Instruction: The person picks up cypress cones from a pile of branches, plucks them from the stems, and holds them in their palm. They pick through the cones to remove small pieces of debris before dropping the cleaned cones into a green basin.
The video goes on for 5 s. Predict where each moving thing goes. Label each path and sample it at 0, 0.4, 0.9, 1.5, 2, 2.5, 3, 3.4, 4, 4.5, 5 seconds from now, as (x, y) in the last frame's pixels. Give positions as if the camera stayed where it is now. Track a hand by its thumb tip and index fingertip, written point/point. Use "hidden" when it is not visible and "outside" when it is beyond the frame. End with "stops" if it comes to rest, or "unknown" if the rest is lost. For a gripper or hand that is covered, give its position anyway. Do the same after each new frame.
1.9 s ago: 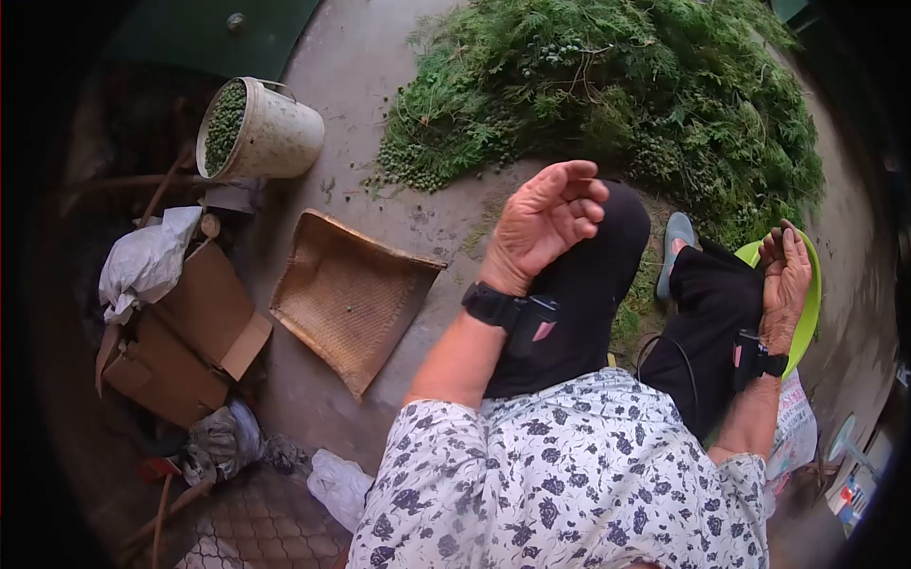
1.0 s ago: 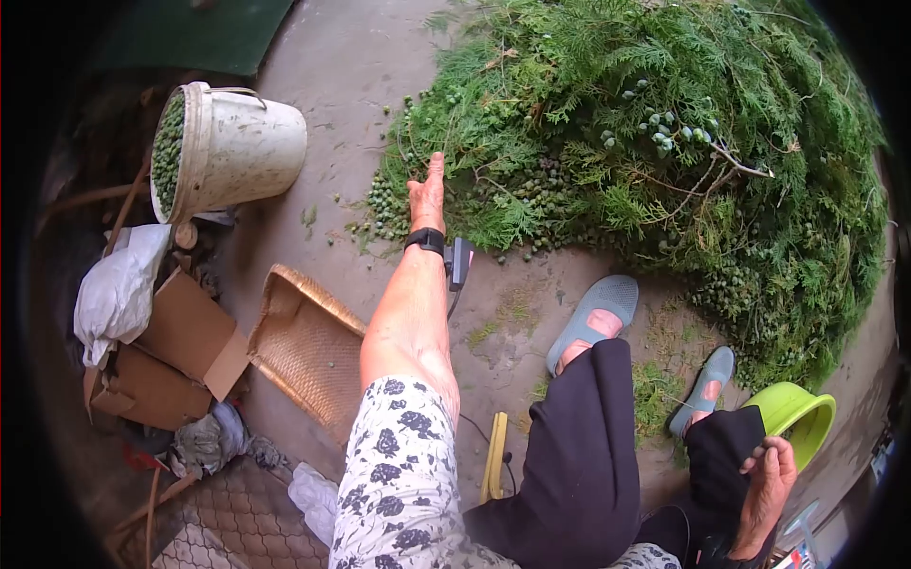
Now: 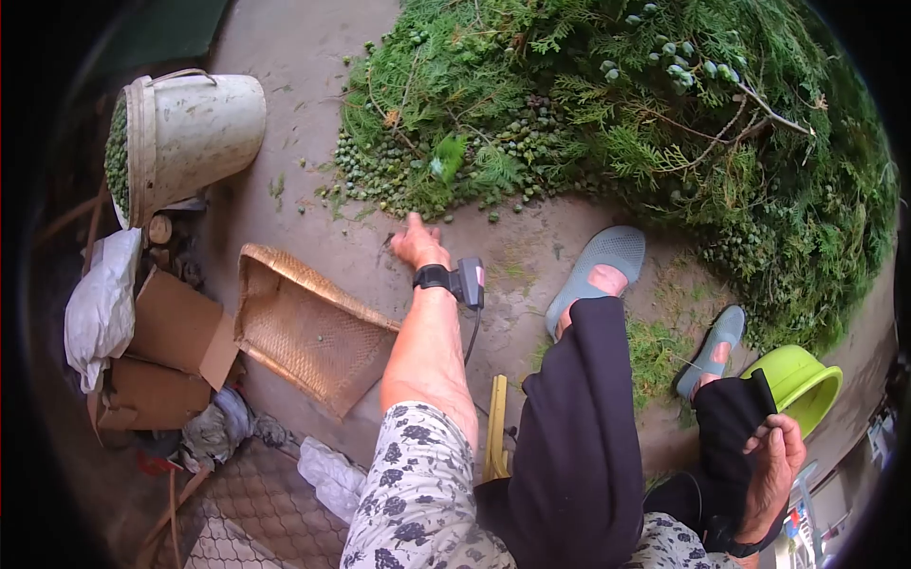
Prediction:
handful of green cypress cones: hidden hidden hidden (545, 131) (848, 264) hidden hidden hidden hidden hidden hidden
left hand: (409, 213)/(404, 224) (446, 185)/(427, 181) (477, 168)/(436, 169) (518, 97)/(537, 102) unknown
right hand: (779, 428)/(771, 419) (777, 442)/(769, 432) (777, 456)/(771, 446) (784, 483)/(776, 472) (793, 496)/(787, 482) unknown

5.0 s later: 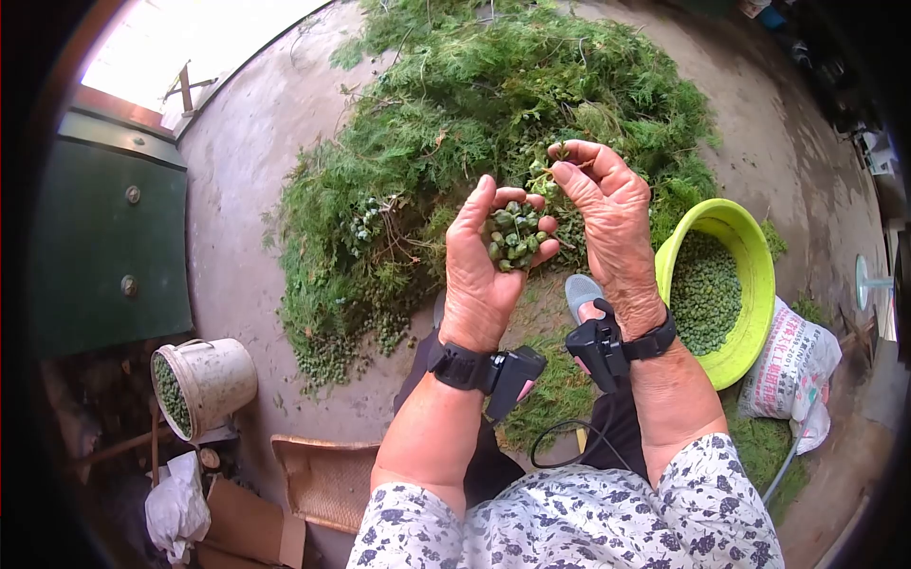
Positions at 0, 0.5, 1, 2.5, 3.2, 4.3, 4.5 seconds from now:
handful of green cypress cones: (514, 235) (523, 240) (526, 244) (531, 248) (531, 254) (521, 253) (521, 254)
left hand: (484, 181)/(516, 189) (505, 184)/(528, 191) (518, 196)/(529, 198) (530, 202)/(535, 204) (522, 201)/(527, 208) (513, 199)/(523, 212) (514, 196)/(527, 207)
right hand: (560, 164)/(555, 150) (551, 195)/(549, 134) (562, 182)/(566, 136) (576, 170)/(559, 175) (549, 181)/(547, 212) (560, 182)/(545, 184) (548, 190)/(543, 194)

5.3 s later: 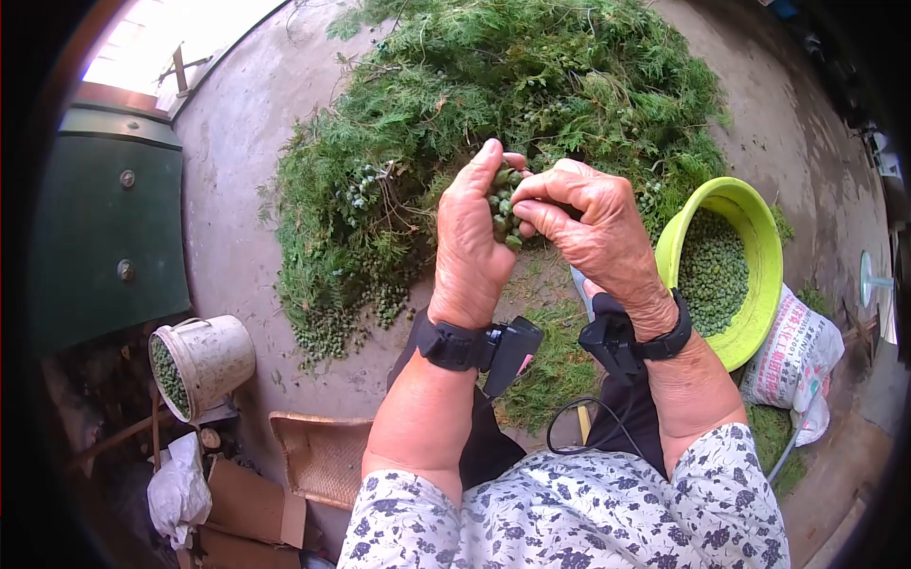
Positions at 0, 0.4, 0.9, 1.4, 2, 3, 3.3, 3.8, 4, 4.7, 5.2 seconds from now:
handful of green cypress cones: (505, 208) (509, 203) (516, 205) (515, 207) (529, 214) (538, 233) (544, 233) (555, 248) (552, 243) (470, 207) (460, 247)
left hand: (483, 144)/(504, 158) (479, 140)/(510, 156) (491, 143)/(524, 162) (492, 144)/(526, 162) (508, 145)/(542, 165) (522, 148)/(553, 183) (539, 156)/(568, 192) (551, 166)/(589, 223) (539, 157)/(582, 214) (445, 150)/(485, 165) (431, 188)/(471, 199)
right hand: (526, 213)/(520, 196) (552, 235)/(538, 227) (560, 177)/(555, 171) (562, 179)/(554, 160) (585, 156)/(570, 156) (552, 200)/(543, 184) (597, 165)/(593, 159) (576, 183)/(561, 184) (605, 155)/(592, 147) (766, 215)/(766, 203) (753, 213)/(748, 201)

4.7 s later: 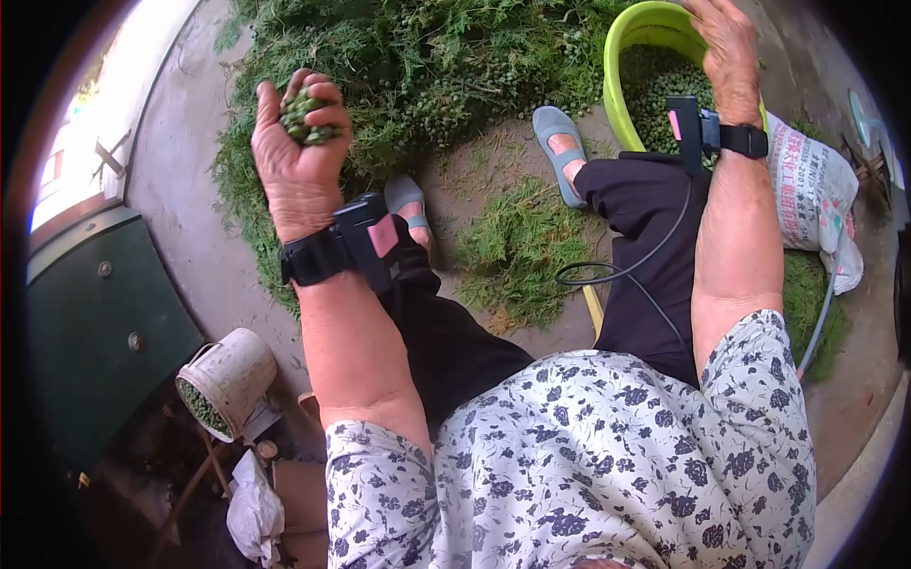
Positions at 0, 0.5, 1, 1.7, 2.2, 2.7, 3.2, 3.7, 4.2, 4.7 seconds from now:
handful of green cypress cones: (306, 118) (285, 158) (388, 97) (246, 154) (254, 148) (277, 156) (320, 101) (387, 75) stops
left hand: (259, 86)/(294, 75) (231, 125)/(260, 111) (354, 65)/(382, 66) (217, 116)/(224, 121) (234, 101)/(242, 104) (232, 118)/(259, 107) (268, 80)/(295, 68) (316, 57)/(358, 39) (330, 50)/(368, 30) (339, 51)/(377, 34)
right hand: outside outside (518, 73)/(515, 66) (492, 239)/(486, 233) (520, 274)/(515, 271) (542, 202)/(541, 196) (463, 52)/(457, 53) (428, 71)/(414, 49) (407, 82)/(407, 59) (418, 103)/(403, 82)

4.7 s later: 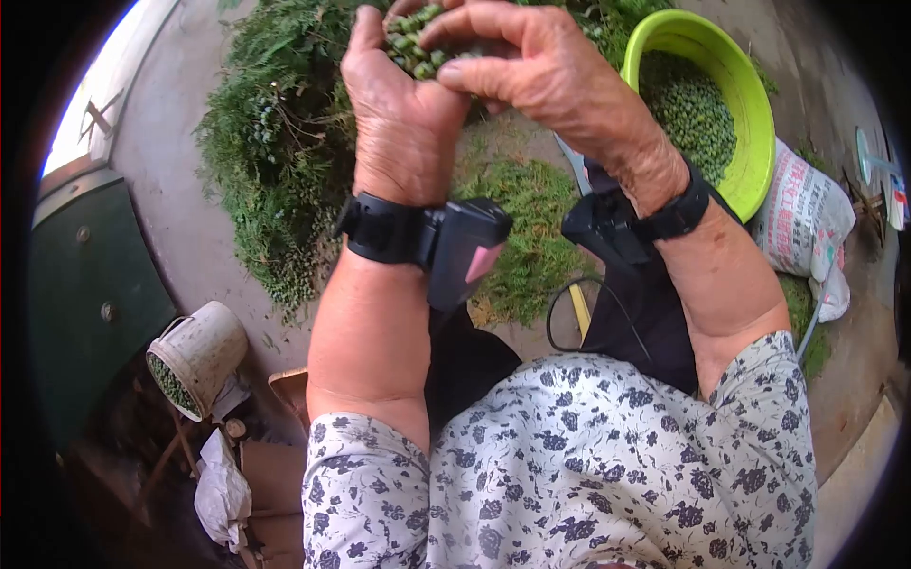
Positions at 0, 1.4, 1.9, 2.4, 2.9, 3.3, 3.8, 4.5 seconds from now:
handful of green cypress cones: (416, 43) (426, 21) (423, 25) (426, 19) (437, 19) (430, 19) (480, 11) (478, 17)
left hand: (362, 14)/(407, 2) outside (360, 8)/outside (360, 5)/outside (363, 1)/outside (363, 4)/outside outside outside
right hand: (451, 77)/(436, 52) (436, 79)/(440, 39) (448, 57)/(443, 43) (505, 14)/(480, 9) (469, 46)/(472, 31) (728, 31)/(731, 16) outside (538, 3)/outside

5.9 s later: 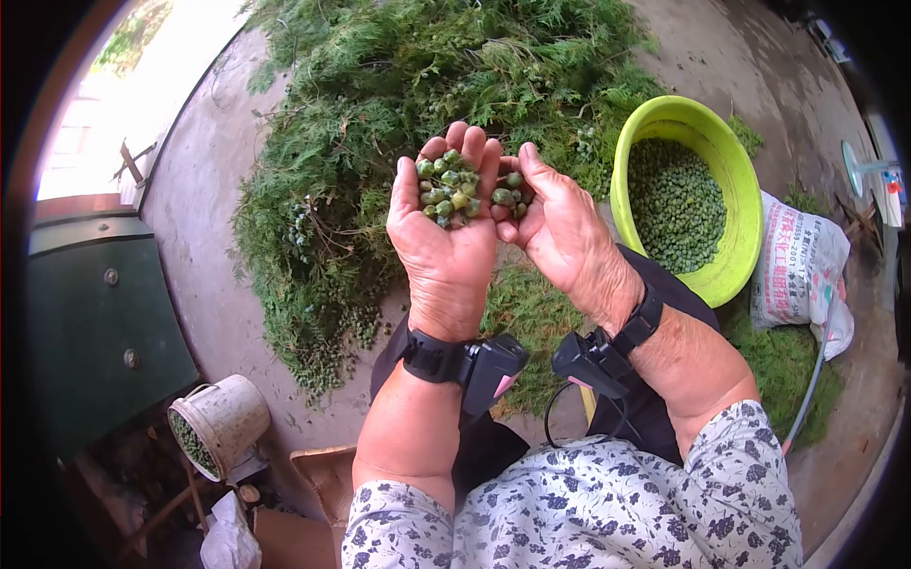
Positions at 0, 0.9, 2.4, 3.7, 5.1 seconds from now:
handful of green cypress cones: (448, 188) (447, 182) (430, 185) (494, 194) (489, 210)
left hand: (401, 162)/(433, 143) (403, 156)/(429, 136) (373, 163)/(411, 123) (369, 184)/(400, 142) (440, 173)/(481, 150)
right hand: (535, 143)/(493, 163) (712, 142)/(718, 127) (520, 146)/(493, 163) (540, 128)/(478, 132) (541, 111)/(507, 92)

